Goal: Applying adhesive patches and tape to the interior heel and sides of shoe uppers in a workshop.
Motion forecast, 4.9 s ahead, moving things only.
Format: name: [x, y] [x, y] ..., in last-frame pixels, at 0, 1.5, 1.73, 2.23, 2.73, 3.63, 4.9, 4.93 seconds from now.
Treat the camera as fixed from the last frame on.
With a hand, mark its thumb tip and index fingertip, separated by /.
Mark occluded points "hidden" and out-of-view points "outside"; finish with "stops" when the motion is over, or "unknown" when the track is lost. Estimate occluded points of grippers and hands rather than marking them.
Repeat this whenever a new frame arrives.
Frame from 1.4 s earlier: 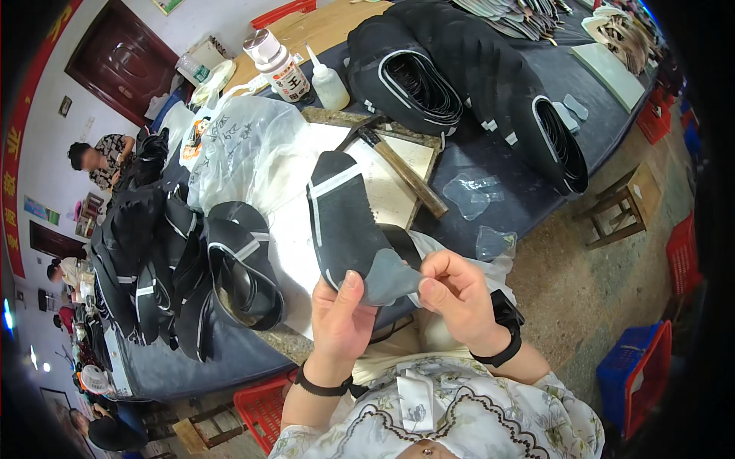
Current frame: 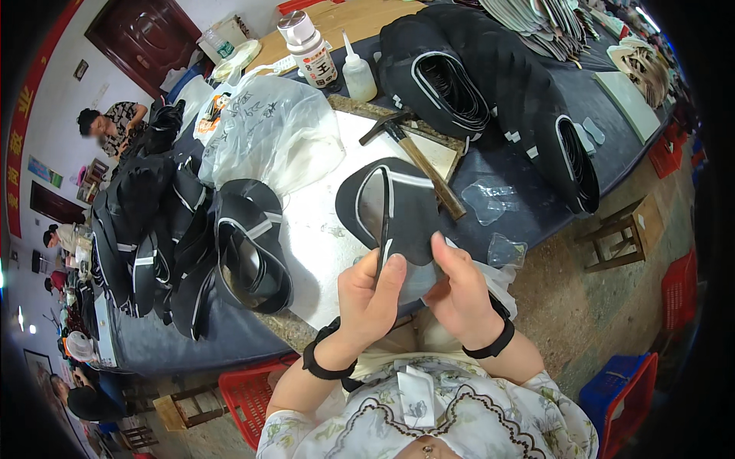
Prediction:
black shoe upper with white tape: [393, 218] [377, 215] [380, 219] [208, 262] [232, 235] [219, 195] [236, 198] [236, 198]
grey adhesive heel patch: [416, 281] [388, 257] [394, 256] [270, 365] hidden hidden hidden hidden
nested stack of black shoe uppers: [252, 246] [252, 246] [252, 246] [252, 246] [252, 246] [227, 210] [237, 212] [237, 212]
grey adhesive heel patch: hidden hidden hidden [375, 278] [375, 278] [375, 278] [407, 279] [409, 279]
left hand: [397, 259]/[409, 268] [359, 222]/[390, 231] [398, 265]/[400, 248] [292, 368]/[270, 342] [294, 291]/[272, 256] [248, 266]/[233, 233] [403, 283]/[405, 288] [405, 283]/[407, 287]
right hand: [436, 239]/[412, 248] [419, 255]/[415, 273] [419, 268]/[414, 271] [431, 290]/[423, 267] [286, 239]/[283, 212] [207, 191]/[192, 135] [418, 289]/[422, 288] [418, 287]/[423, 288]

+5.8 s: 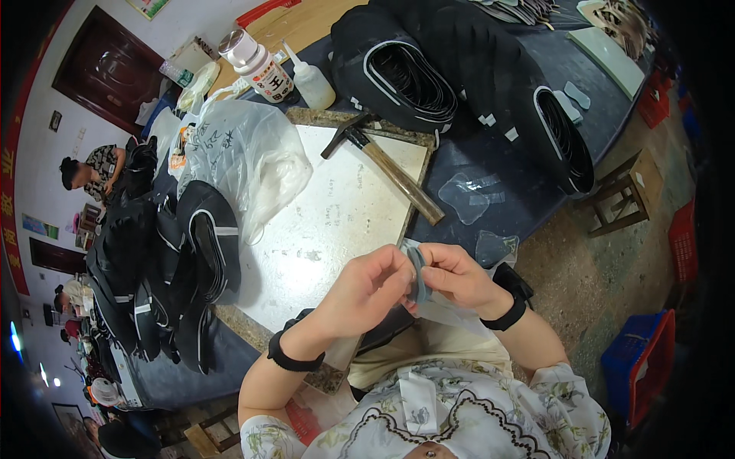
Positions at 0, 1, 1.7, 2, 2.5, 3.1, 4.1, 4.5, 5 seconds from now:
grey adhesive heel patch: [416, 273] [429, 247] [428, 258] [432, 262] [423, 251] [428, 218] [474, 219] [504, 216] [485, 232]
blue-grey heel patch bundle: hidden hidden hidden hidden [452, 238] [471, 187] stops
black shoe upper with white tape: hidden hidden hidden hidden hidden hidden [409, 68] [407, 68] [309, 210]
left hand: [407, 274]/[408, 283] [422, 251]/[423, 258] [421, 262]/[424, 268] [424, 265]/[430, 270] [406, 250]/[414, 257] [427, 229]/[431, 233] [449, 213]/[448, 219] [427, 148]/[426, 142] [303, 198]/[307, 182]
right hand: [426, 270]/[416, 282] [436, 251]/[452, 258] [438, 262]/[456, 261] [438, 266]/[452, 269] [464, 226]/[451, 235] [445, 236]/[440, 220] [466, 240]/[459, 215] [491, 227]/[488, 214] [483, 227]/[477, 224]

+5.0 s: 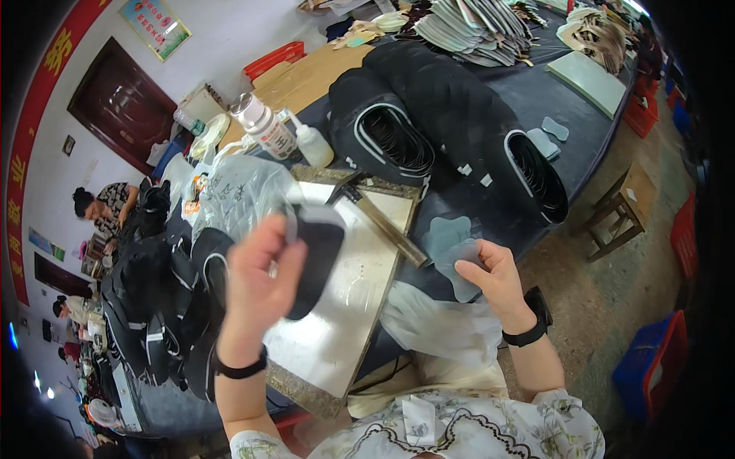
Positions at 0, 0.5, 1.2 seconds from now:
grey adhesive heel patch: [462, 269] [397, 312] [390, 321]
black shoe upper with white tape: [304, 255] [311, 328] [308, 320]
left hand: [301, 246]/[303, 233] [365, 326]/[376, 300] [370, 331]/[368, 325]
right hand: [458, 264]/[453, 262] [394, 305]/[396, 307] [383, 333]/[392, 329]

